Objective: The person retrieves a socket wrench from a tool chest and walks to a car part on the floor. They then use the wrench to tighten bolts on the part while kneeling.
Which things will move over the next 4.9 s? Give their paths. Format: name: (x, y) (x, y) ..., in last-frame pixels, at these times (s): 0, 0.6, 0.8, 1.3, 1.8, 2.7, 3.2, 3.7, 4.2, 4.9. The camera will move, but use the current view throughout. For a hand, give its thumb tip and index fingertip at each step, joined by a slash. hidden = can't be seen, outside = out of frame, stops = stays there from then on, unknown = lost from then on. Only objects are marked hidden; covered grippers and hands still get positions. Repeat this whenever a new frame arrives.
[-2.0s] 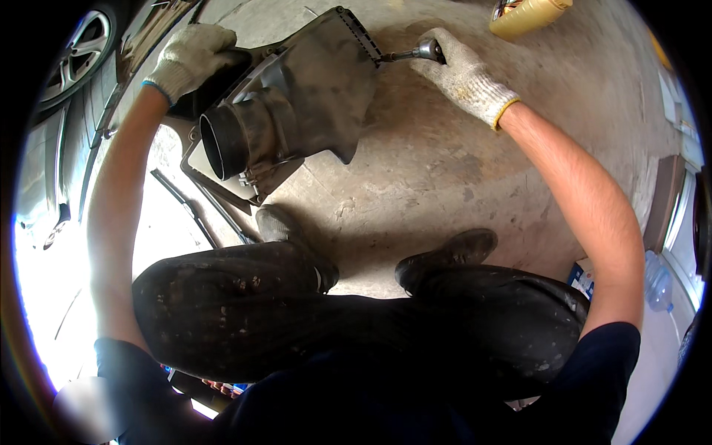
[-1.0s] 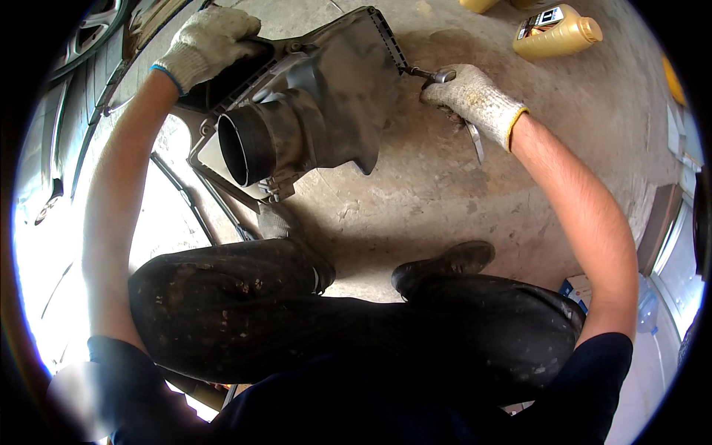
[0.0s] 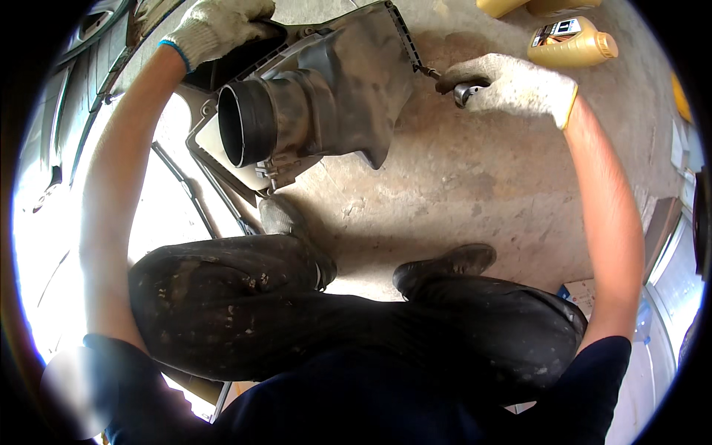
black plastic air filter housing: (311, 91) (310, 89) (308, 87) (311, 96) (310, 93) (313, 101) (319, 103) (331, 110) (337, 91) (336, 86)
chrome ratchet wrench: (473, 96) (479, 91) (485, 78) (481, 93) (480, 104) (480, 120) (480, 128) (506, 100) (514, 77) (514, 70)
socket extension with bit: (432, 73) (435, 73) (441, 70) (435, 75) (443, 75) (435, 80) (442, 79) (434, 78) (440, 58) (443, 59)
left hand: (263, 29)/(254, 17) (260, 27)/(256, 13) (260, 22)/(254, 9) (263, 28)/(255, 16) (265, 29)/(256, 17) (271, 46)/(258, 33) (273, 49)/(259, 36) (277, 73)/(263, 64) (290, 57)/(273, 51) (286, 61)/(269, 53)
right hand: (471, 102)/(446, 87) (492, 94)/(456, 85) (496, 84)/(456, 67) (489, 99)/(450, 87) (452, 94)/(444, 68) (452, 99)/(444, 83) (455, 92)/(444, 79) (455, 98)/(447, 78) (466, 86)/(458, 70) (463, 80)/(460, 79)

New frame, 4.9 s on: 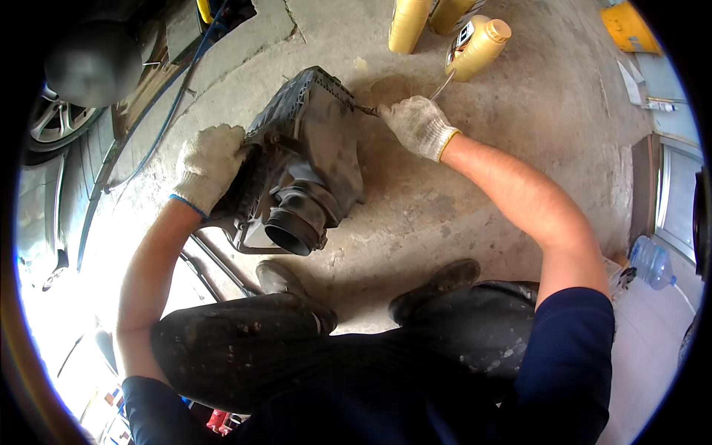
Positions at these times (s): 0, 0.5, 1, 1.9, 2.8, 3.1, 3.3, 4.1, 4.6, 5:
chrome ratchet wrench: (434, 97) (410, 147) hidden hidden hidden (412, 51) (413, 52) (417, 54) (385, 121) (383, 136)
socket extension with bit: (372, 111) (372, 110) (378, 113) (345, 76) (338, 77) (331, 75) (339, 76) (331, 76) (336, 78) (340, 78)
left hand: (248, 150)/(234, 146) (248, 148)/(235, 144) (248, 146)/(235, 142) (250, 145)/(237, 142) (235, 146)/(230, 147) (238, 147)/(232, 147) stops
right hand: (393, 123)/(392, 123) (387, 122)/(384, 121) (388, 123)/(385, 119) (353, 87)/(352, 77) (350, 85)/(349, 81) (359, 87)/(351, 76) (349, 81)/(353, 83) (356, 85)/(346, 68) (348, 92)/(341, 84) (351, 95)/(345, 88)

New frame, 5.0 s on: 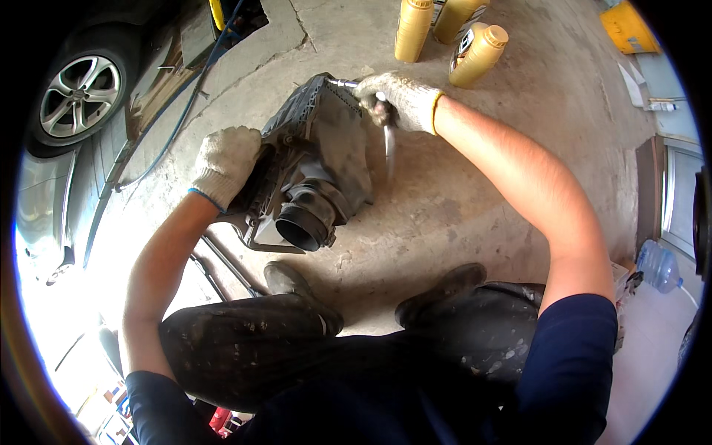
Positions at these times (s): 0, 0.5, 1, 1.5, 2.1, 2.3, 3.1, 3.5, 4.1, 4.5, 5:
chrome ratchet wrench: (389, 139) (406, 113) (423, 86) (407, 98) (383, 116) (378, 112) (369, 102) (381, 111) (430, 143) (435, 145) (459, 149)
socket extension with bit: (348, 83) (353, 84) (347, 91) (336, 135) (328, 136) (325, 138) (307, 138) (334, 122) (384, 97) (397, 101) (395, 115)
left hand: (253, 145)/(248, 146) (254, 145)/(248, 145) (252, 144)/(246, 145) (252, 144)/(249, 144) (256, 144)/(251, 143) (259, 146)/(251, 144) (252, 144)/(251, 142) (254, 142)/(251, 142) (265, 143)/(261, 132) stops
right hand: (359, 99)/(354, 93) (364, 93)/(356, 83) (363, 105)/(351, 87) (333, 148)/(322, 127) (330, 148)/(317, 131) (325, 152)/(311, 132) (322, 154)/(317, 144) (326, 157)/(315, 136) (379, 105)/(381, 99) (387, 119)/(389, 104) (408, 110)/(409, 121)

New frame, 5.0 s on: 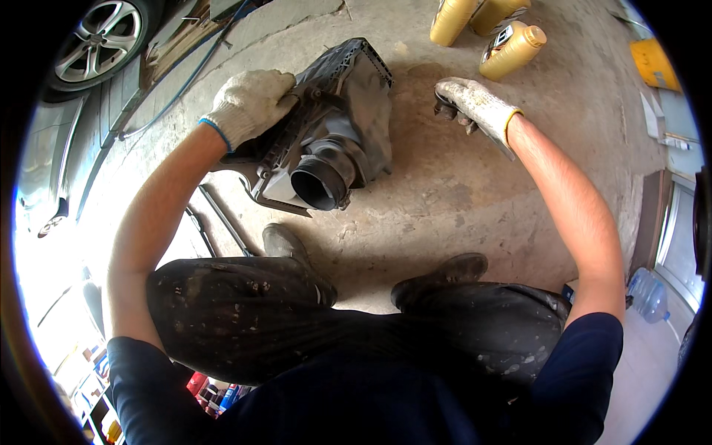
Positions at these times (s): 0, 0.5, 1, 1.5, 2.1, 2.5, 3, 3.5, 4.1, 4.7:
black plastic air filter housing: (316, 126) (318, 126) (316, 124) (318, 124) (319, 125) (319, 124) (321, 125) (324, 123) (324, 132) (331, 135)
chrome ratchet wrench: (487, 133) (495, 144) (501, 153) (506, 159) stops
socket extension with bit: (423, 94) (419, 106) (396, 104) (436, 59) (392, 46) (388, 45) (391, 51) (387, 48) (376, 49) (386, 49)
left hand: (293, 96)/(283, 89) (295, 97)/(279, 90) (286, 97)/(270, 95) (290, 97)/(277, 89) (288, 99)/(279, 85) (289, 98)/(277, 88) (289, 101)/(277, 91) (310, 91)/(308, 68) (359, 46)/(366, 38) (370, 54)/(375, 42)
right hand: (440, 89)/(439, 100) (473, 112)/(481, 111) (404, 104)/(404, 102) (429, 66)/(432, 56) (406, 42)/(406, 46) (407, 41)/(405, 47) (415, 47)/(405, 58) (400, 46)/(404, 50) (378, 55)/(383, 64) (388, 55)/(395, 61)

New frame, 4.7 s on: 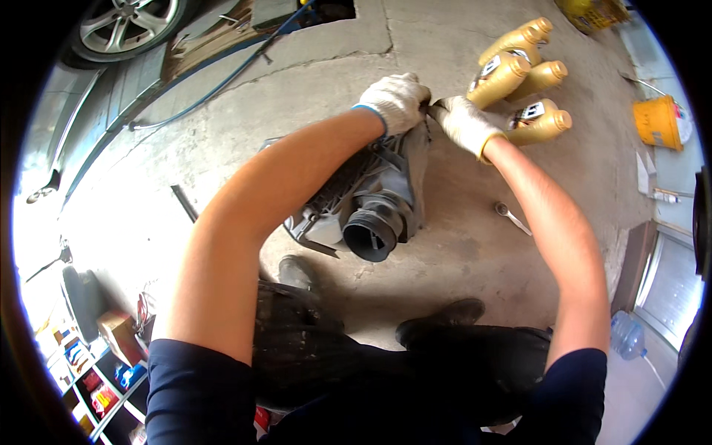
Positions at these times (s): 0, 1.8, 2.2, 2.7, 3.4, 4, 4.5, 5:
black plastic air filter housing: (367, 180) (368, 175) (364, 169) (362, 171) stops
left hand: (417, 109)/(422, 97) (420, 109)/(420, 97) (414, 106)/(414, 95) (413, 106)/(417, 94) (412, 104)/(414, 94) stops
right hand: (433, 114)/(436, 119) (437, 111)/(441, 115) (432, 104)/(435, 107) (443, 103)/(445, 108) (455, 104)/(455, 101) (448, 106)/(448, 106) (443, 111)/(443, 108) (448, 105)/(449, 104)

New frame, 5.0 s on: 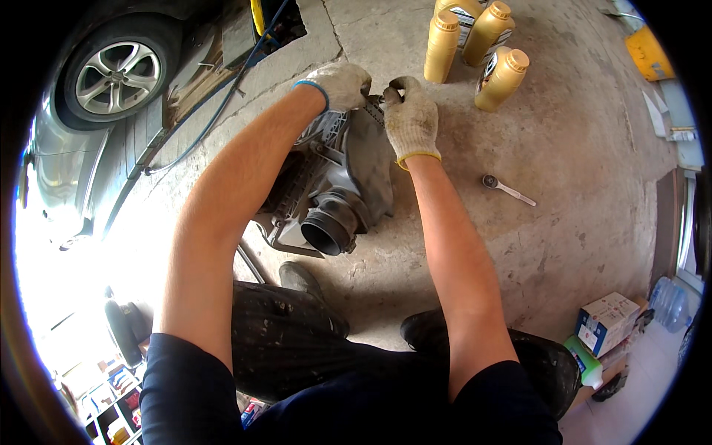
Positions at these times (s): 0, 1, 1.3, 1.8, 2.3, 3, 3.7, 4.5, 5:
black plastic air filter housing: (327, 176) (330, 177) (331, 175) (329, 183) (334, 185) stops
socket extension with bit: (379, 99) (381, 104) (404, 81) (396, 91) (403, 108) (407, 104) stops
left hand: (360, 102)/(360, 90) (363, 103)/(363, 90) (365, 101)/(365, 91) (375, 126)/(373, 96) (361, 134)/(349, 100) (337, 183)/(342, 131) stops
right hand: (390, 89)/(396, 88) (392, 99)/(396, 95) (409, 78)/(412, 78) (380, 93)/(392, 98) (383, 106)/(394, 111) (384, 106)/(393, 109) stops

